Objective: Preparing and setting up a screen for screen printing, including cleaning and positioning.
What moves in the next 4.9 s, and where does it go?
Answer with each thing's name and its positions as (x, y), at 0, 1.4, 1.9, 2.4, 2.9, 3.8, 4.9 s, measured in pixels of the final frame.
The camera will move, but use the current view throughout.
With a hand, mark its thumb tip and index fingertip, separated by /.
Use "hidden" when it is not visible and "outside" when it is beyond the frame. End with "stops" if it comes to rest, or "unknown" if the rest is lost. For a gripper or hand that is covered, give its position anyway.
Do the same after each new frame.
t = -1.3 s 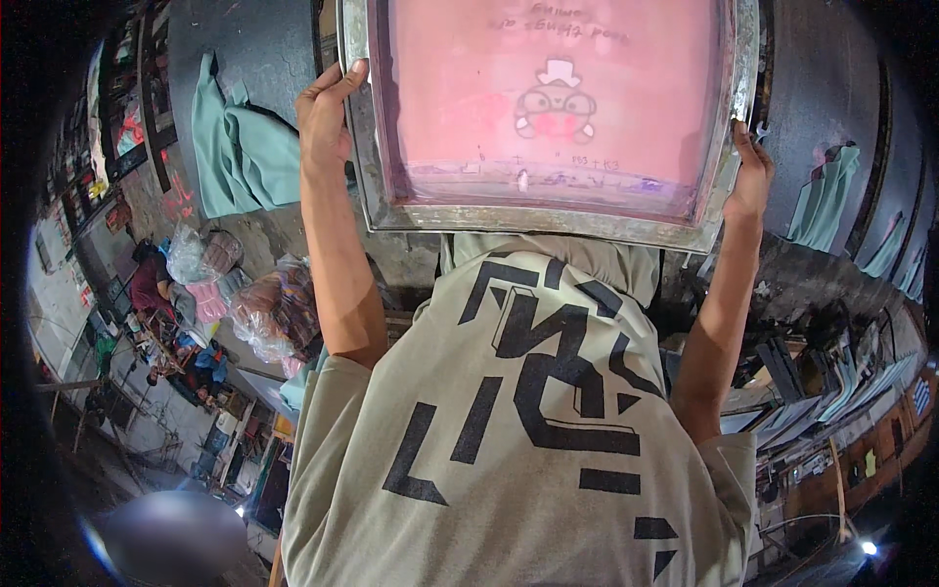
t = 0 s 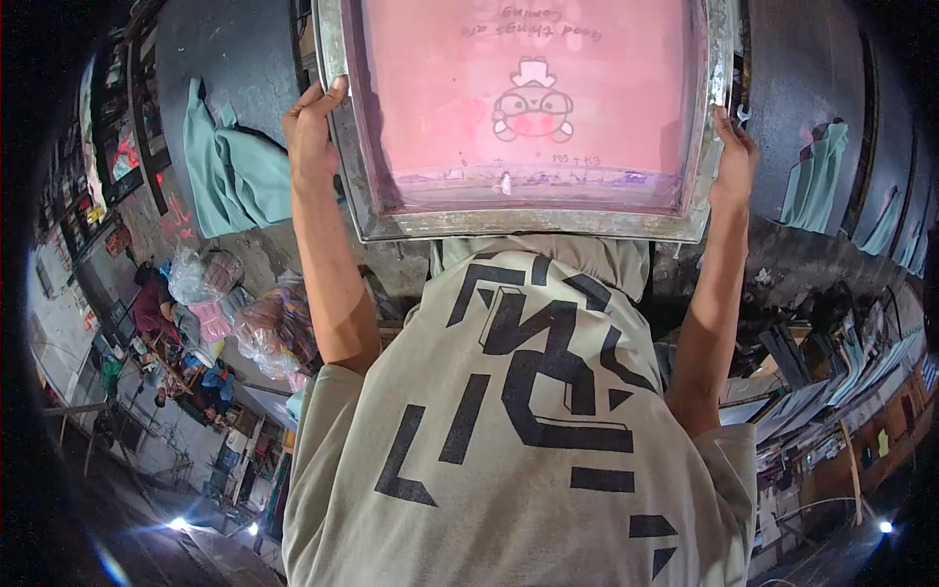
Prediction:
left hand: (340, 81)/(343, 75) (542, 170)/(566, 144) (543, 178)/(574, 145) (547, 178)/(568, 140) (548, 177)/(564, 141) (500, 184)/(510, 152) (500, 182)/(510, 149)

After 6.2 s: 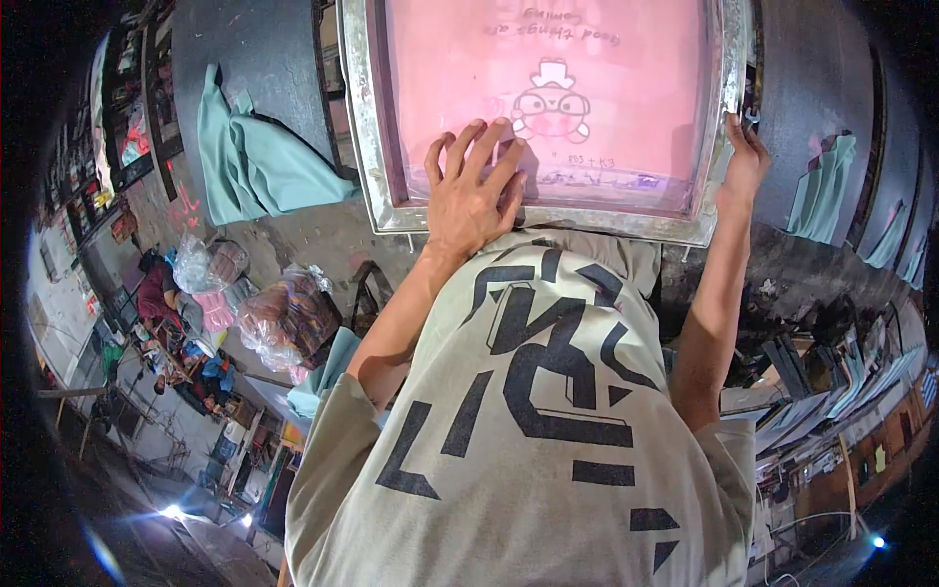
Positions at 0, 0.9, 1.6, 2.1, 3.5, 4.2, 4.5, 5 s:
metal-framed pink printing screen: (549, 91) (549, 87) outside outside outside outside outside outside
small metal wrench: (751, 123) (750, 122) (737, 124) (747, 15) hidden hidden hidden outside
left hand: (518, 179)/(522, 147) (517, 179)/(521, 147) (518, 189)/(522, 153) outside unknown
right hand: (730, 117)/(727, 112) (733, 115)/(726, 116) (722, 116)/(724, 133) (738, 24)/(738, 15) unknown

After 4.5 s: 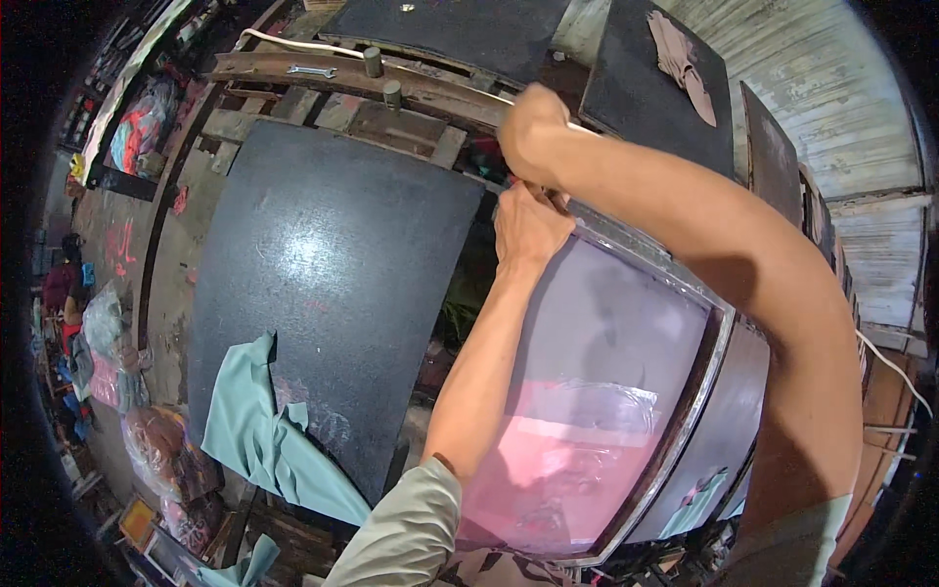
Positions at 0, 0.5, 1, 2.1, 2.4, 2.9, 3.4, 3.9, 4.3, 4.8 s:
metal-framed pink printing screen: (587, 389) (590, 401) (570, 422) (564, 456) (560, 451) (543, 453) (543, 478) stops
small metal wrench: hidden (628, 447) (625, 519) (632, 518) (624, 515) (626, 519) (538, 537) (541, 528) (540, 527) (520, 541)
left hand: (562, 199)/(548, 194) (546, 204)/(528, 168) (429, 507)/(402, 474) (430, 510)/(398, 474) (434, 495)/(401, 459) (460, 520)/(466, 504) (490, 539)/(504, 523) (492, 538)/(503, 523) (491, 540)/(503, 523) (494, 541)/(514, 521)
right hand: (542, 167)/(528, 149) (622, 451)/(621, 449) (612, 517)/(625, 507) (621, 512)/(629, 500) (617, 507)/(626, 495) (621, 510)/(638, 503) (543, 531)/(547, 525) (545, 530)/(549, 524) (545, 529)/(549, 525) (530, 533)/(522, 518)

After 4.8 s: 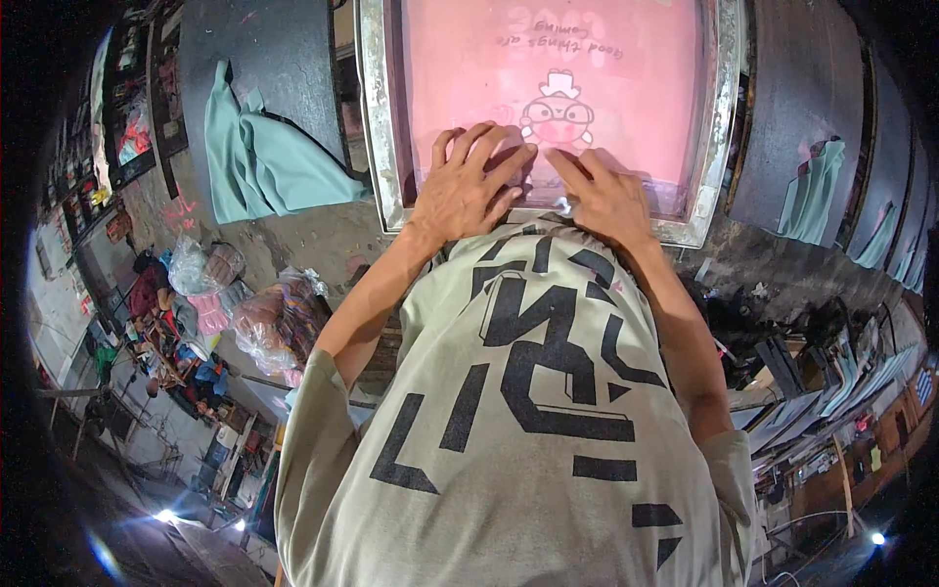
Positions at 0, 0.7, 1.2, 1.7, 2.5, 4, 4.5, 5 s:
metal-framed pink printing screen: (553, 88) (555, 84) outside outside outside (554, 55) (551, 74) (553, 74)
small metal wrench: (566, 201) (557, 190) outside hidden hidden (716, 177) stops
left hand: (517, 191)/(533, 148) (515, 187)/(525, 146) (524, 196)/(533, 151) (531, 207)/(541, 160) (528, 209)/(541, 165) (437, 135)/(405, 97) (400, 114)/(359, 87) (398, 118)/(366, 88)
right hand: (581, 189)/(554, 155) (572, 188)/(542, 146) outside unknown

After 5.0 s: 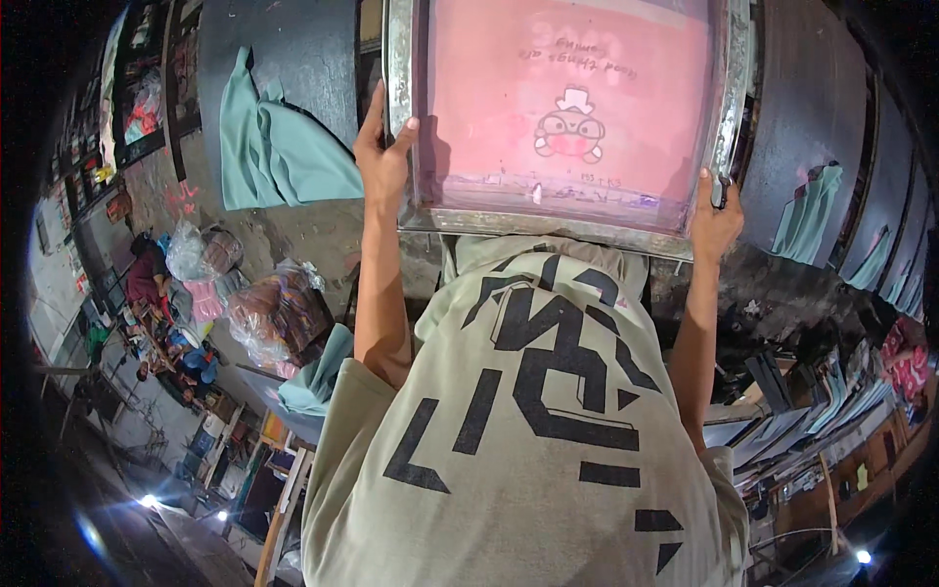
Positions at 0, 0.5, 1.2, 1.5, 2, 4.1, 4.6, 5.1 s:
metal-framed pink printing screen: (568, 88) (567, 101) (565, 118) (566, 117) (565, 116) (565, 106) stops
small metal wrench: (719, 191) (729, 186) (738, 178) (740, 177) (737, 179) (730, 181) (725, 186) (548, 191)
left hand: (416, 119)/(386, 87) (426, 110)/(381, 77) (396, 104)/(379, 76) (397, 104)/(380, 75) (393, 105)/(380, 78) (467, 142)/(469, 98) (497, 191)/(529, 160) (500, 187)/(531, 161)
right hand: (703, 169)/(716, 174) (704, 169)/(711, 171) (719, 172)/(711, 166) (718, 172)/(710, 170) (718, 172)/(711, 174) (714, 169)/(711, 167) (714, 169)/(730, 166) (567, 189)/(547, 167)

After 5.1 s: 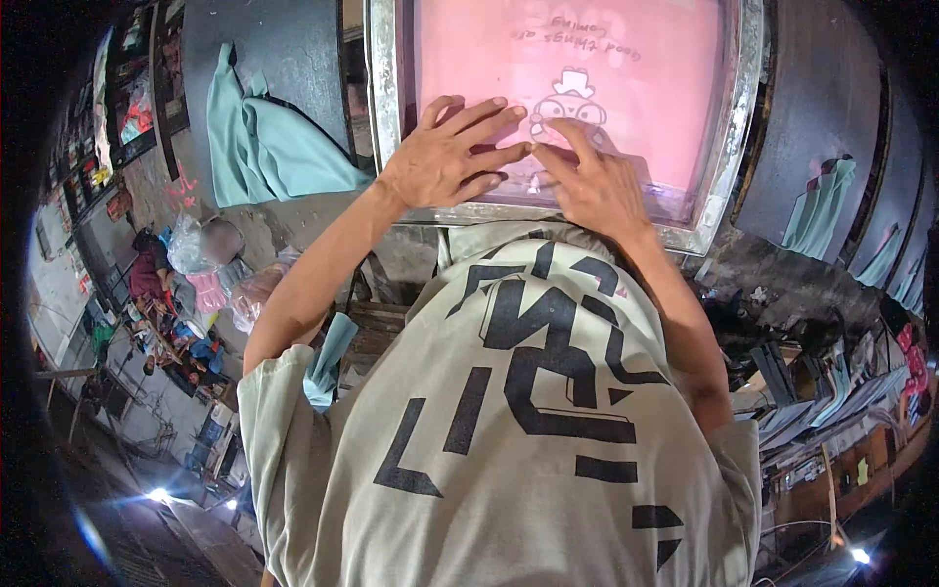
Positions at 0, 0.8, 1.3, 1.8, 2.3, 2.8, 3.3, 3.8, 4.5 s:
metal-framed pink printing screen: (568, 88) (568, 87) (567, 85) (567, 86) (563, 86) (563, 90) (562, 89) (560, 87) outside
small metal wrench: (547, 179) (542, 175) (538, 172) (538, 169) (575, 193) (598, 176) (599, 177) (599, 173) outside
left hand: (496, 176)/(528, 148) (493, 170)/(530, 145) (492, 169)/(526, 147) (344, 16)/(349, 22) (504, 151)/(537, 131) (501, 149)/(533, 130) (516, 151)/(589, 148) (517, 154)/(588, 146) (559, 198)/(574, 162)
right hand: (567, 177)/(546, 154) (560, 176)/(539, 149) (560, 174)/(541, 149) (559, 174)/(540, 151) (589, 194)/(574, 168) (619, 188)/(603, 163) (617, 190)/(603, 161) (617, 191)/(605, 157) (752, 37)/(744, 31)

